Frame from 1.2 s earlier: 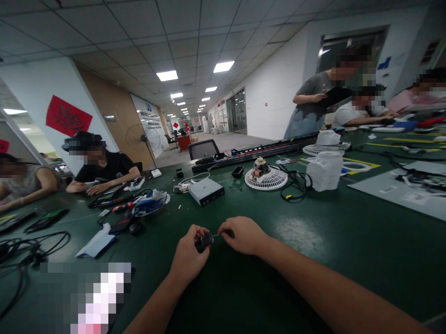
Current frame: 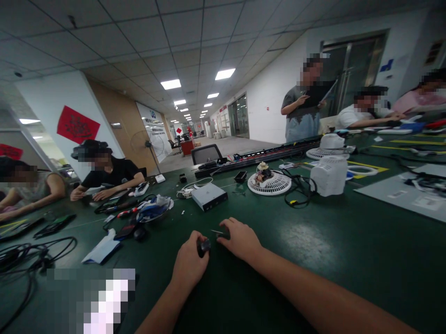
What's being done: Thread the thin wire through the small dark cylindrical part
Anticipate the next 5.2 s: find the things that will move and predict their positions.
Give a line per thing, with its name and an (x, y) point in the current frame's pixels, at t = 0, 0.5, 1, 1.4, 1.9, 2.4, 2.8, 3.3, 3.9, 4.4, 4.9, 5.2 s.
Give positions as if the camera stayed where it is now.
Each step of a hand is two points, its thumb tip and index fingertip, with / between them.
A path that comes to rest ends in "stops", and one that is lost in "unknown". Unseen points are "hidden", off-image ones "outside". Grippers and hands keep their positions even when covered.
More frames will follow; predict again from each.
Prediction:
small dark cylindrical part: (203, 247) (206, 246) (210, 244) (208, 243) (206, 244) (207, 245) (207, 248) (207, 249) (202, 244) (211, 252) (215, 252) (216, 251)
thin metal tool with dark handle: (222, 233) (227, 232) (224, 236) (224, 245) (222, 248) (223, 239) (225, 240) (226, 243) (221, 243) (225, 236) (224, 239) (225, 236)
left hand: (205, 250)/(205, 244) (212, 250)/(209, 243) (213, 250)/(209, 247) (210, 249)/(207, 246) (211, 250)/(207, 247) (209, 247)/(206, 244) (211, 249)/(207, 246) (212, 253)/(210, 248) (205, 247)/(203, 241) (217, 253)/(215, 247) (216, 258)/(214, 255) (217, 258)/(215, 253)
right hand: (221, 239)/(220, 228) (222, 238)/(221, 237) (218, 245)/(215, 244) (221, 250)/(211, 247) (224, 252)/(213, 248) (224, 244)/(217, 238) (226, 241)/(219, 239) (227, 246)/(221, 245) (220, 252)/(223, 252) (221, 247)/(217, 246) (220, 254)/(221, 247) (219, 254)/(220, 247)

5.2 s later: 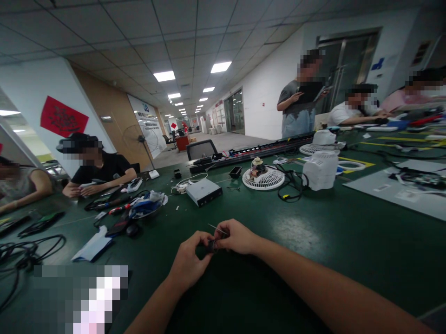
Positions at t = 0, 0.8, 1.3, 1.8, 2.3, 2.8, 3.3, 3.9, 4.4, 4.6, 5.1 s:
small dark cylindrical part: (210, 245) (202, 243) (202, 243) (203, 243) (195, 239) (206, 244) (206, 247) (209, 245) (209, 245) (201, 242) (201, 241)
thin metal tool with dark handle: (220, 230) (222, 234) (222, 237) (222, 235) (215, 238) (219, 230) (220, 232) (219, 235) (216, 230) (219, 225) (220, 232)
left hand: (211, 251)/(209, 247) (205, 245)/(203, 242) (205, 246)/(204, 241) (206, 246)/(205, 241) (198, 240)/(196, 234) (209, 251)/(211, 236) (213, 254)/(217, 240) (217, 254)/(219, 239) (212, 250)/(216, 238) (206, 244)/(207, 236) (205, 246)/(206, 236)
right hand: (213, 247)/(214, 241) (222, 236)/(217, 236) (222, 240)/(218, 241) (222, 239)/(219, 239) (213, 246)/(213, 242) (215, 242)/(213, 239) (215, 243)/(216, 239) (215, 242)/(216, 238) (210, 245)/(214, 238) (220, 228)/(217, 227) (220, 235)/(216, 235)

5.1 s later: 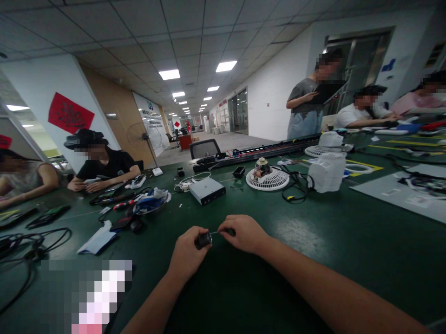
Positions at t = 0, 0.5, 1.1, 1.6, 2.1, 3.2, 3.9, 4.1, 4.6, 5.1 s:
right hand: (223, 234)/(218, 234) (223, 239)/(219, 238) (222, 231)/(218, 233) (222, 235)/(219, 236) (223, 239)/(218, 238) (223, 241)/(220, 242) (217, 234)/(220, 233) (222, 239)/(221, 236) (216, 240)/(216, 236) (216, 239)/(215, 236)

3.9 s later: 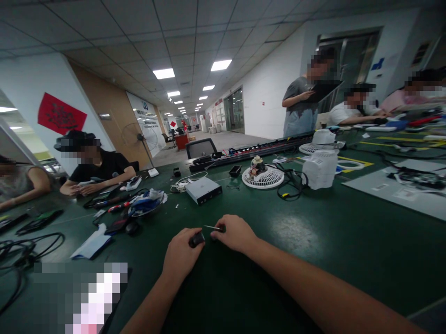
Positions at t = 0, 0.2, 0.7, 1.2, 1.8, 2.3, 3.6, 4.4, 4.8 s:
small dark cylindrical part: (197, 239) (196, 239) (204, 242) (205, 241) (205, 239) (207, 243) (205, 242) (200, 242) (198, 238)
thin metal tool with dark handle: (216, 228) (217, 229) (216, 227) (216, 230) (218, 232) (219, 227) (219, 235) (218, 241) (216, 242)
left hand: (201, 242)/(202, 231) (202, 242)/(202, 230) (211, 248)/(210, 235) (211, 247)/(208, 236) (210, 246)/(210, 234) (212, 251)/(213, 238) (212, 248)/(211, 237) (210, 245)/(209, 235) (206, 241)/(205, 231)
right hand: (214, 234)/(217, 233) (219, 238)/(218, 235) (212, 240)/(212, 236) (212, 239)/(212, 236) (214, 237)/(212, 237) (213, 242)/(215, 237) (213, 244)/(210, 242) (220, 244)/(208, 241) (219, 244)/(204, 238)

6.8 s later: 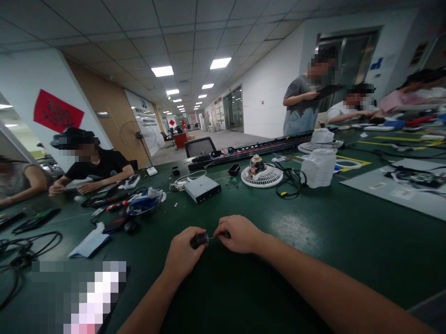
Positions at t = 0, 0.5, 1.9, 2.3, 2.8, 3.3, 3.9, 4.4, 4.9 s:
thin metal tool with dark handle: (219, 235) (219, 231) (217, 229) (216, 229) (216, 231) (214, 229) (215, 230) (211, 228) (216, 223)
left hand: (203, 244)/(207, 235) (204, 244)/(207, 234) (207, 246)/(207, 227) (209, 246)/(206, 227) (210, 248)/(204, 242) (207, 241)/(200, 240) (209, 244)/(203, 241) stops
right hand: (220, 237)/(213, 237) (221, 233)/(215, 234) (213, 235)/(210, 234) (212, 238)/(211, 237) (212, 243)/(213, 237) (210, 235)/(211, 233) stops

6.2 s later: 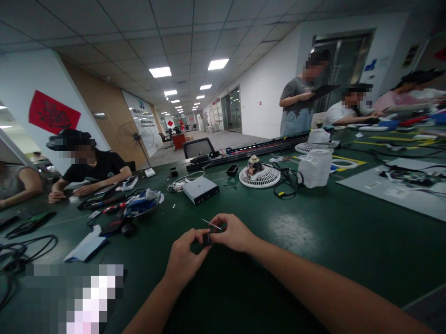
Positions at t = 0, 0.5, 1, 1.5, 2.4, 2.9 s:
small dark cylindrical part: (206, 239) (206, 239) (207, 240) (197, 235) stops
left hand: (207, 246)/(203, 246) (208, 245)/(203, 245) (208, 246)/(204, 246) (200, 239)/(194, 239) (202, 242)/(197, 242) (201, 242)/(197, 243)
right hand: (208, 239)/(209, 227) (209, 237)/(211, 226) (211, 238)/(210, 227) (219, 226)/(215, 224) (219, 233)/(215, 232) (220, 234)/(217, 233)

